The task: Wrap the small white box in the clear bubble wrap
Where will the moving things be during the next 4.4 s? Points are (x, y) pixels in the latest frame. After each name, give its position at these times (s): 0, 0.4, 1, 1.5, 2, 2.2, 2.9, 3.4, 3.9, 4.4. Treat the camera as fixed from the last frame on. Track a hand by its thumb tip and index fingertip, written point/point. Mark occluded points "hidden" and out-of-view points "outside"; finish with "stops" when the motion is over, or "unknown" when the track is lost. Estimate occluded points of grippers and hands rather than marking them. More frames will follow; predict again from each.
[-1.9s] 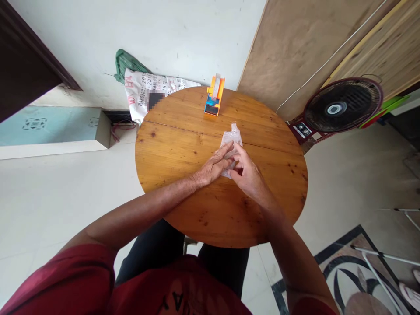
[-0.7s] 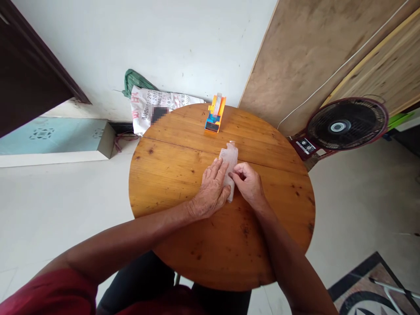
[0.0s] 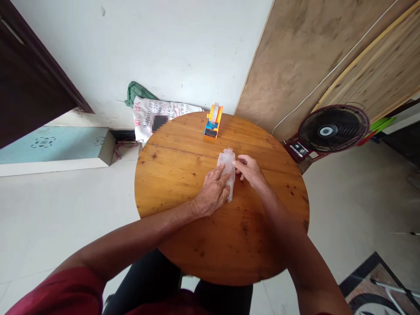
clear bubble wrap bundle with small white box: (227, 172) (226, 173) (225, 172) (225, 172) (226, 169) (227, 169) (230, 173) (223, 178) (222, 184) (218, 189)
left hand: (227, 188)/(230, 176) (227, 188)/(231, 176) (228, 189)/(232, 181) (228, 189)/(228, 183) (228, 189)/(229, 183) (228, 189)/(228, 183) (227, 185)/(221, 175) (226, 182)/(218, 172) (223, 190)/(225, 174) (211, 189)/(221, 176)
right hand: (232, 163)/(235, 158) (225, 160)/(228, 161) (225, 159)/(229, 163) (226, 158)/(231, 162) (226, 155)/(229, 155) (226, 159)/(229, 157) (233, 168)/(233, 167) (225, 176)/(225, 177) (224, 189)/(223, 188) (225, 197)/(217, 193)

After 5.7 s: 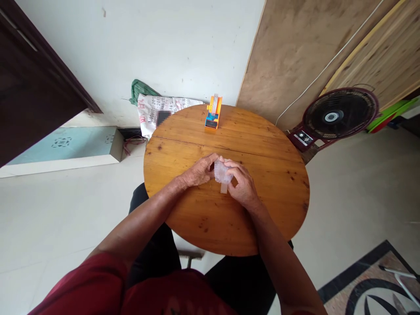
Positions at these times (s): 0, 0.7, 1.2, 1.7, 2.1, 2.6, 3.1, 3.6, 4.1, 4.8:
left hand: (222, 175)/(223, 165) (225, 162)/(223, 170) (227, 172)/(232, 168) (226, 173)/(231, 164) (226, 172)/(231, 163) (228, 177)/(231, 165) (230, 181)/(232, 169) (230, 181)/(233, 166) (229, 174)/(231, 162) (223, 167)/(229, 157)
right hand: (229, 179)/(224, 177) (227, 175)/(229, 162) (229, 171)/(230, 160) (232, 170)/(231, 159) (231, 171)/(232, 159) (232, 172)/(234, 161) (240, 169)/(236, 165) (237, 171)/(232, 170) (231, 172)/(225, 171) (235, 177)/(232, 170)

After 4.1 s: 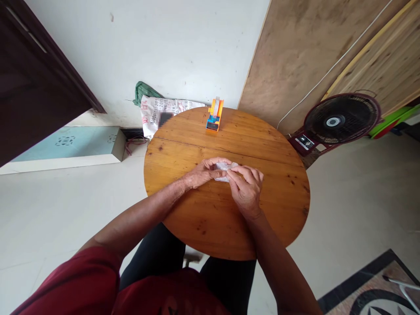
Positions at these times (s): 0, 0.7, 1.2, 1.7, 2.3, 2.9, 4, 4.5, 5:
left hand: (229, 176)/(231, 165) (223, 169)/(229, 160) (223, 170)/(230, 161) (224, 168)/(229, 161) (224, 176)/(227, 161) (225, 177)/(230, 162) (225, 177)/(230, 166) (223, 178)/(229, 164) (218, 180)/(224, 158)
right hand: (231, 174)/(225, 173) (234, 179)/(232, 172) (224, 181)/(238, 158) (225, 177)/(232, 162) (226, 179)/(233, 159) (227, 176)/(229, 161) (224, 179)/(224, 167) (225, 178)/(225, 164) (229, 182)/(234, 161)

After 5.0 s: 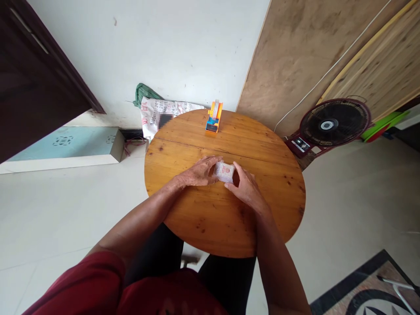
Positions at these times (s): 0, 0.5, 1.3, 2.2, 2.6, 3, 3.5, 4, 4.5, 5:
left hand: (217, 180)/(223, 159) (218, 179)/(223, 159) (229, 166)/(228, 155) (229, 166)/(227, 156) (229, 167)/(228, 155) (219, 179)/(220, 151) (221, 178)/(224, 152) (215, 171)/(221, 167) (220, 163)/(220, 165) (222, 165)/(220, 165)
right hand: (228, 182)/(233, 162) (230, 181)/(235, 161) (228, 168)/(233, 158) (230, 168)/(232, 158) (233, 168)/(234, 157) (230, 177)/(236, 157) (226, 176)/(231, 158) (234, 178)/(230, 167) (231, 174)/(229, 162) (226, 178)/(221, 172)

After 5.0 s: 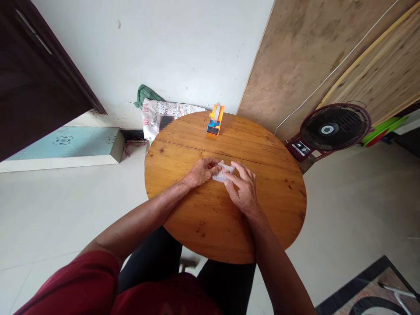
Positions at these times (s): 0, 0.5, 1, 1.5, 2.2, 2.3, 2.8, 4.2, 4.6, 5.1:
left hand: (223, 167)/(221, 167) (217, 166)/(218, 167) (221, 172)/(223, 158) (221, 172)/(224, 163) (217, 171)/(222, 160) (217, 170)/(221, 161) (209, 170)/(217, 163) (211, 171)/(221, 169) (212, 172)/(222, 170) (214, 174)/(224, 169)
right hand: (227, 182)/(222, 175) (234, 175)/(230, 168) (227, 180)/(231, 162) (228, 180)/(230, 163) (229, 181)/(233, 162) (229, 181)/(232, 163) (238, 174)/(235, 169) (232, 174)/(227, 171) (229, 175)/(226, 168) (234, 174)/(227, 172)

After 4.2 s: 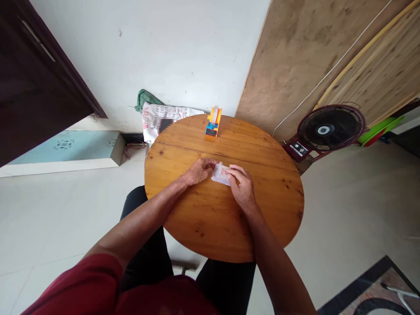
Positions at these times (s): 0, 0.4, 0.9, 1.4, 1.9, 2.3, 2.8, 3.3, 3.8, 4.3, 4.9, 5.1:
clear bubble wrap bundle with small white box: (222, 174) (221, 174) (221, 176) (221, 176) (223, 178) (223, 178) (225, 179) (225, 183) (225, 182) (224, 177) (228, 175) (226, 174)
left hand: (210, 172)/(220, 170) (210, 173)/(220, 170) (212, 175)/(222, 170) (212, 174)/(222, 170) (214, 178)/(224, 171) (223, 176)/(223, 169) (226, 183)/(228, 172) (226, 179)/(230, 173) (225, 175)/(227, 179) (222, 170)/(227, 164) (224, 169)/(228, 174) (223, 173)/(227, 170)
right hand: (230, 175)/(225, 171) (227, 176)/(224, 169) (232, 174)/(226, 173) (228, 176)/(227, 170) (231, 173)/(226, 173) (232, 174)/(227, 174) (242, 170)/(238, 170) (250, 167)/(245, 168) (250, 166)/(245, 167) (231, 175)/(232, 165) (237, 169)/(237, 166) (240, 168)/(241, 164)

